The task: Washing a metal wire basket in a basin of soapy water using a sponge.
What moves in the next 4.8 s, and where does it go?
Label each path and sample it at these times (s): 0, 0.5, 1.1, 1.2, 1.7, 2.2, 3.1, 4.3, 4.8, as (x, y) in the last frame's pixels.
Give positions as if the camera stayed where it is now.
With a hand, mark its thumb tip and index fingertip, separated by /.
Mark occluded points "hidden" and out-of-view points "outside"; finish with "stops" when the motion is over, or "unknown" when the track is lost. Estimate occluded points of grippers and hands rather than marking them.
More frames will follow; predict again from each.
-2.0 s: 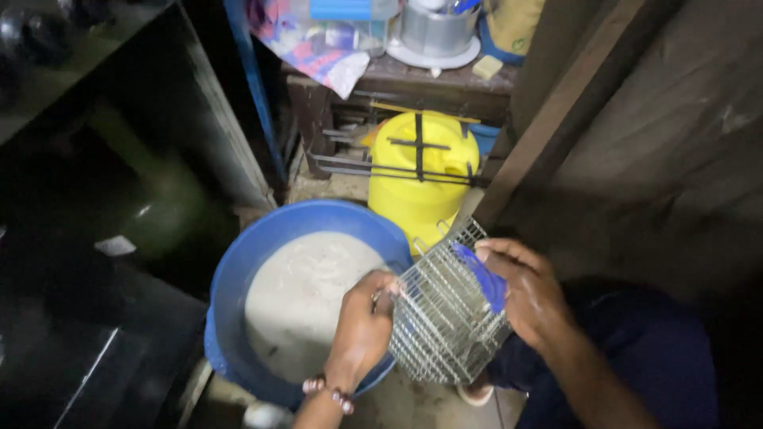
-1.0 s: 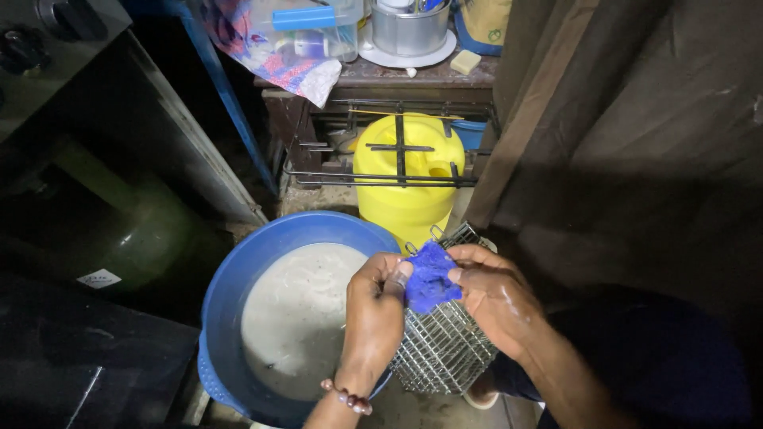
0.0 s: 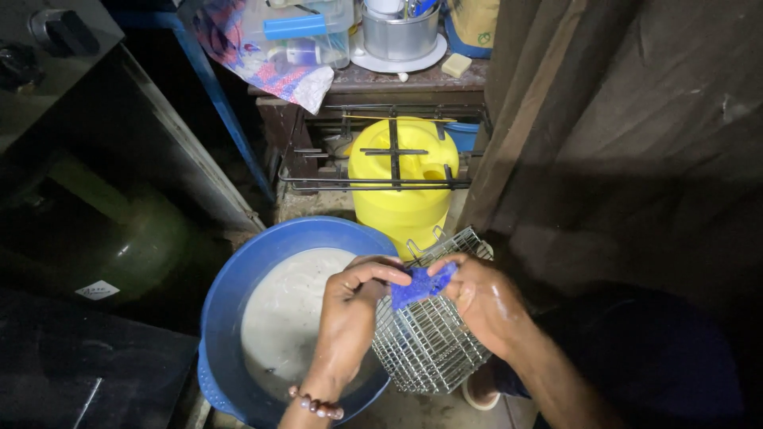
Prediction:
metal wire basket: (434, 324) (435, 324) (447, 321) (436, 319) (442, 311) (441, 313) (435, 305) (436, 320) (436, 302)
blue sponge scouring pad: (423, 286) (418, 285) (432, 269) (427, 277) (496, 255) (430, 308) (443, 230) (410, 248) (400, 262)
left hand: (384, 286)/(410, 285) (397, 294)/(400, 276) (416, 305)/(434, 278) (398, 290)/(407, 275) (393, 279)/(387, 306) (399, 266)/(380, 300) (386, 272)/(374, 308) (392, 268)/(398, 273) (385, 270)/(393, 276)
right hand: (452, 282)/(434, 278) (426, 290)/(421, 272) (431, 280)/(420, 272) (431, 281)/(423, 270) (493, 261)/(487, 250) (451, 293)/(439, 297) (448, 235)/(435, 224) (420, 245)/(405, 233) (404, 257)/(392, 244)

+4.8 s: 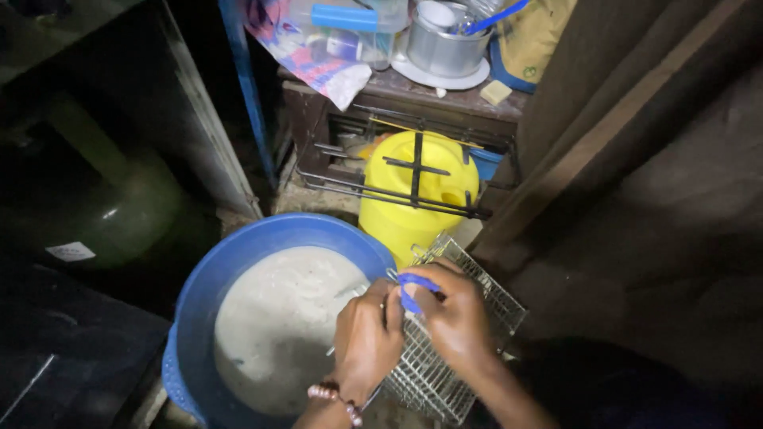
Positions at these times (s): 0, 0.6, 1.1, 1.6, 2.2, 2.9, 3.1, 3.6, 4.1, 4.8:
metal wire basket: (444, 340) (435, 346) (435, 356) (445, 340) (431, 367) (426, 368) (424, 378) (431, 372) (432, 359) (429, 365)
blue sponge scouring pad: (415, 291) (427, 268) (424, 263) (446, 232) (411, 289) (424, 284) (413, 283) (423, 284) (415, 264) (450, 306)
left hand: (396, 294)/(401, 301) (404, 296)/(394, 312) (405, 300)/(399, 313) (404, 299)/(397, 311) (402, 310)/(399, 322) (412, 302)/(407, 320) (411, 308)/(409, 314) (412, 305)/(407, 320) (409, 307)/(404, 308) (398, 305)/(404, 307)
right hand: (421, 286)/(410, 270) (423, 263)/(414, 261) (427, 266)/(415, 262) (433, 235)/(435, 232) (401, 282)/(393, 282) (422, 284)/(418, 280) (414, 280)/(414, 279) (421, 281)/(421, 282) (411, 265)/(408, 264) (448, 300)/(438, 290)

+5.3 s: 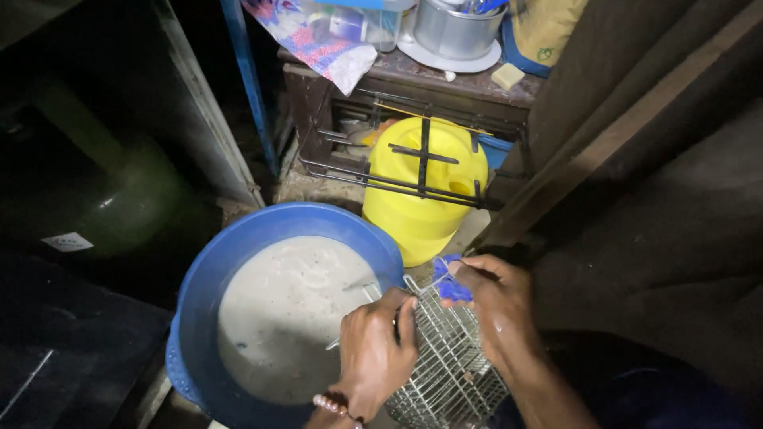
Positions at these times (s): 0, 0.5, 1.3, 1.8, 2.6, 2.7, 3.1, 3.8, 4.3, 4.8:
metal wire basket: (444, 357) (441, 354) (446, 355) (450, 346) (448, 342) (452, 345) (449, 340) (442, 331) (449, 338) (438, 349)
blue sponge scouring pad: (451, 279) (447, 284) (452, 272) (447, 271) (441, 280) (442, 281) (452, 272) (458, 259) (446, 284) (439, 278)
left hand: (408, 300)/(410, 308) (408, 301)/(412, 308) (409, 299)/(410, 309) (406, 297)/(406, 307) (401, 302)/(405, 311) (402, 303)/(406, 309) (403, 303)/(406, 311) (404, 302)/(404, 314) (401, 305)/(399, 314) (413, 309)/(395, 321)
right hand: (452, 264)/(451, 266) (445, 271)/(456, 273) (455, 259)/(455, 255) (441, 259)/(440, 257) (451, 277)/(436, 266) (444, 285)/(435, 269) (449, 282)/(441, 252) (475, 247)/(464, 238) (448, 287)/(439, 267) (445, 285)/(437, 273)

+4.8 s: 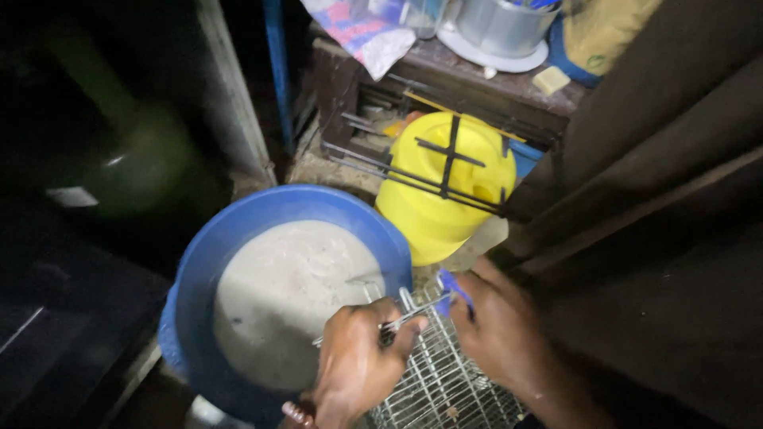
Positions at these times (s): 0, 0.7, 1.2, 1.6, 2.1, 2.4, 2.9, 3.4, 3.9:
metal wire basket: (444, 369) (444, 368) (446, 380) (441, 386) (441, 383) (438, 381) (437, 385) (451, 384) (452, 380)
blue sponge scouring pad: (452, 292) (477, 276) (401, 343) (430, 337) (414, 343) (397, 324) (383, 310) (404, 330) (428, 387)
left hand: (422, 323)/(400, 333) (399, 311)/(402, 329) (393, 301)/(390, 336) (406, 314)/(402, 336) (400, 328)/(396, 334) (373, 308)/(367, 308) (386, 305)/(387, 273) (409, 326)/(413, 306) (404, 360)/(430, 356)
right hand: (458, 300)/(450, 286) (487, 289)/(476, 265) (412, 357)/(407, 316) (429, 335)/(428, 321) (460, 326)/(449, 288) (445, 309)/(440, 287) (441, 311)/(437, 290) (451, 317)/(439, 292) (443, 334)/(435, 305)

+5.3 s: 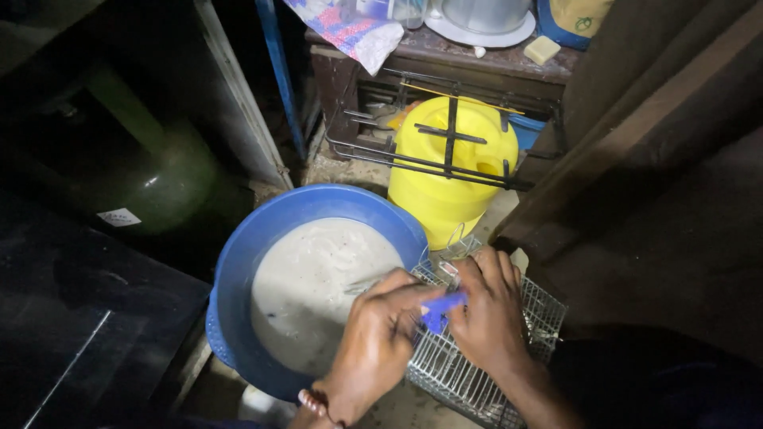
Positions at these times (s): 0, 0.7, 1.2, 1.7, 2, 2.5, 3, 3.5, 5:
blue sponge scouring pad: (441, 310) (460, 324) (422, 301) (434, 304) (441, 283) (453, 285) (442, 286) (436, 280) (455, 309)
left hand: (407, 317)/(447, 290) (419, 329)/(460, 315) (425, 312)/(423, 305) (425, 305)/(435, 296) (440, 287)/(442, 277) (411, 313)/(449, 286) (441, 294)/(457, 287) (432, 290)/(451, 276) (446, 310)/(464, 318)
right hand: (458, 305)/(454, 270) (449, 298)/(464, 282) (456, 300)/(448, 274) (471, 291)/(462, 278) (472, 293)/(461, 281) (461, 294)/(453, 284) (467, 296)/(456, 275) (456, 290)/(447, 273) (482, 294)/(468, 289)

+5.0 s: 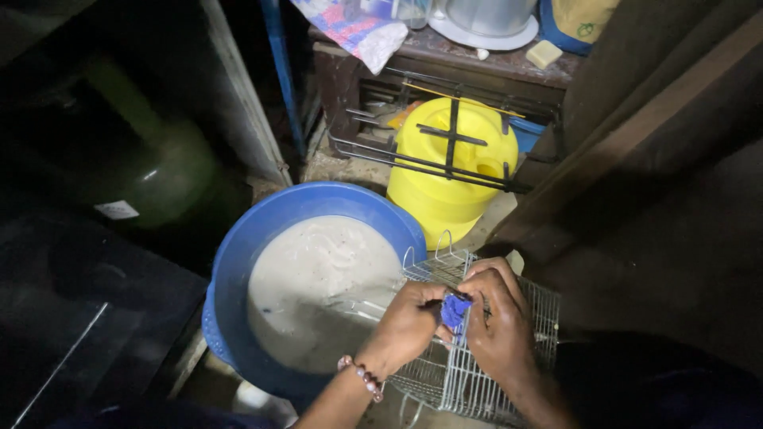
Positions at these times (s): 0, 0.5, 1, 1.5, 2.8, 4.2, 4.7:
metal wire basket: (471, 338) (472, 342) (475, 342) (471, 341) (441, 330) (405, 333) (407, 335)
blue sponge scouring pad: (454, 311) (454, 326) (449, 371) (433, 355) (421, 237) (413, 247) (430, 260)
left hand: (445, 311)/(462, 320) (446, 326)/(447, 332) (444, 375)/(438, 347) (430, 359)/(428, 351) (395, 301)/(396, 288) (369, 281)/(380, 283) (372, 284)/(388, 276)
right hand: (482, 296)/(468, 291) (481, 303)/(465, 286) (462, 284)/(449, 271) (451, 267)/(441, 261) (423, 243)/(413, 239) (415, 261)/(414, 273) (434, 267)/(435, 278)

